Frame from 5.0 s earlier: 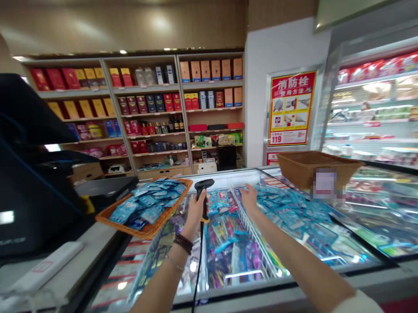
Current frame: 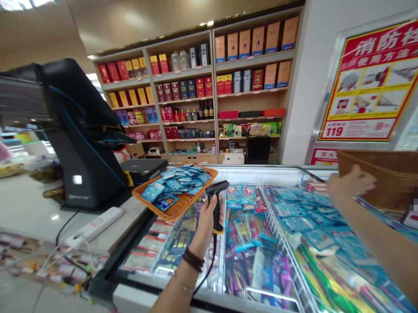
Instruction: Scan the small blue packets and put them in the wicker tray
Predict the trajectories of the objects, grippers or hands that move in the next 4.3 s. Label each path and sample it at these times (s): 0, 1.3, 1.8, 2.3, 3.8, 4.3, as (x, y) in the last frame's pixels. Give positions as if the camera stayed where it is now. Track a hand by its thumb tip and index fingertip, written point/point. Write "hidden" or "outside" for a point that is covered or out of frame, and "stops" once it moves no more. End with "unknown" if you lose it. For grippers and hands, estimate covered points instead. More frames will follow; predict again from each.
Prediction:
black handheld barcode scanner: (216, 195) (184, 192) (225, 208) (226, 210) (236, 201) (181, 186)
small blue packet: hidden (221, 190) (250, 204) hidden hidden hidden
left hand: (219, 193)/(218, 206) (192, 186)/(189, 201) (232, 204)/(226, 216) (234, 209)/(229, 219) (241, 198)/(236, 212) (187, 183)/(186, 197)
right hand: (328, 163)/(344, 158) (225, 192)/(221, 194) (256, 202)/(255, 204) unknown

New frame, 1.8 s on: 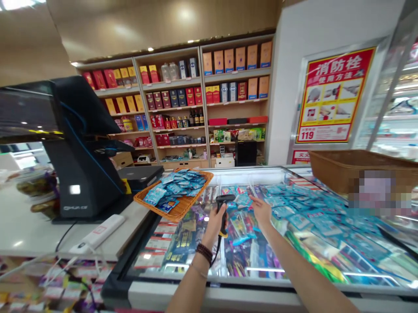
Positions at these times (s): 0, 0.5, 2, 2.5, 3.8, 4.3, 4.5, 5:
black handheld barcode scanner: (223, 203) (225, 205) (233, 196) (184, 187) (177, 195) (224, 198) (232, 203) (232, 203)
small blue packet: hidden hidden hidden hidden (203, 189) (235, 197) (251, 201) (249, 202)
left hand: (229, 199)/(224, 211) (231, 203)/(227, 214) (237, 193)/(233, 207) (190, 183)/(188, 197) (186, 190)/(180, 205) (230, 197)/(225, 209) (238, 203)/(232, 214) (237, 204)/(232, 216)

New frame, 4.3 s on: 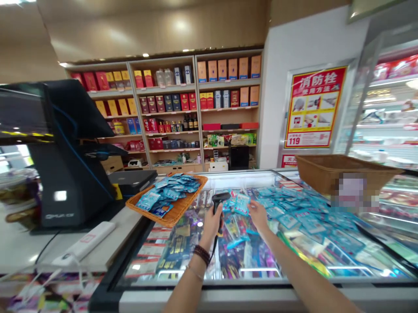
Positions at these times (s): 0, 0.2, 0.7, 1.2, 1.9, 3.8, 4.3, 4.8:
black handheld barcode scanner: (219, 202) (227, 206) (226, 206) (227, 206) (224, 203) (192, 197) (226, 205) (227, 207)
small blue packet: (229, 200) (244, 204) (243, 205) (243, 205) (307, 200) hidden hidden hidden
small blue packet: hidden hidden hidden hidden hidden (220, 202) (241, 205) (242, 206)
left hand: (225, 200)/(220, 213) (232, 206)/(227, 217) (231, 207)/(227, 219) (232, 208)/(228, 218) (230, 200)/(226, 215) (199, 193)/(194, 207) (231, 205)/(227, 216) (232, 207)/(229, 216)

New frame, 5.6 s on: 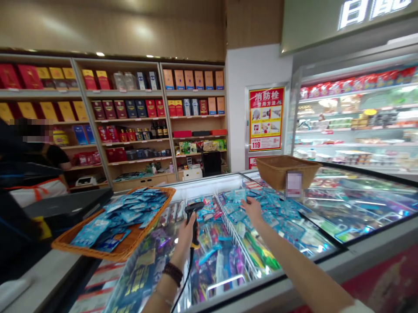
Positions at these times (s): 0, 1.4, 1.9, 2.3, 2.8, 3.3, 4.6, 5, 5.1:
black handheld barcode scanner: (193, 213) (105, 234) (117, 228) (177, 219) (189, 222) (190, 222) (196, 212) (196, 208) (185, 207)
small blue packet: hidden (154, 214) (158, 206) (204, 208) (212, 206) (212, 207) hidden hidden hidden
left hand: (198, 209)/(196, 224) (108, 228)/(115, 247) (130, 218)/(122, 240) (183, 214)/(180, 230) (192, 222)/(192, 235) (193, 223)/(192, 235) (201, 210)/(198, 226) (196, 204)/(196, 219) (189, 204)/(188, 218)
right hand: (238, 198)/(242, 203) (151, 225)/(157, 212) (164, 208)/(164, 209) (206, 206)/(210, 210) (214, 206)/(216, 211) (215, 205)/(216, 210) unknown

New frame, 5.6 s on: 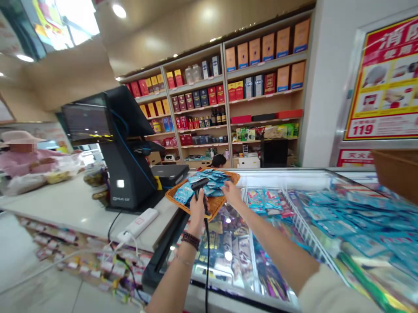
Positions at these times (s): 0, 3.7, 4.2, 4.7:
black handheld barcode scanner: (199, 188) (259, 211) (258, 212) (276, 205)
left hand: (203, 183)/(204, 197) (267, 214)/(261, 223) (266, 213)/(260, 221) (282, 200)/(275, 215)
right hand: (222, 188)/(221, 184) (277, 203)/(275, 204) unknown

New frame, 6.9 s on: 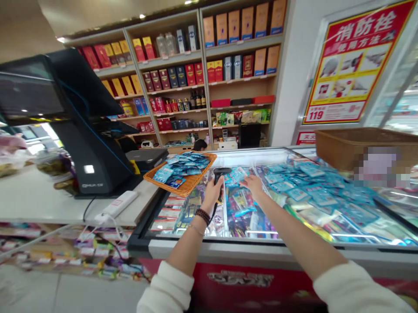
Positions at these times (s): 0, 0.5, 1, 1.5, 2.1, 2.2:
black handheld barcode scanner: (219, 176) (229, 180) (230, 179) (230, 177) (217, 170) (203, 167)
small blue packet: (239, 177) (247, 179) (256, 176) (265, 173) hidden hidden
left hand: (226, 172)/(220, 184) (235, 179)/(231, 188) (235, 179)/(232, 188) (235, 175)/(231, 185) (220, 167)/(218, 180) (207, 164)/(206, 176)
right hand: (236, 174)/(243, 177) (252, 176)/(252, 181) unknown

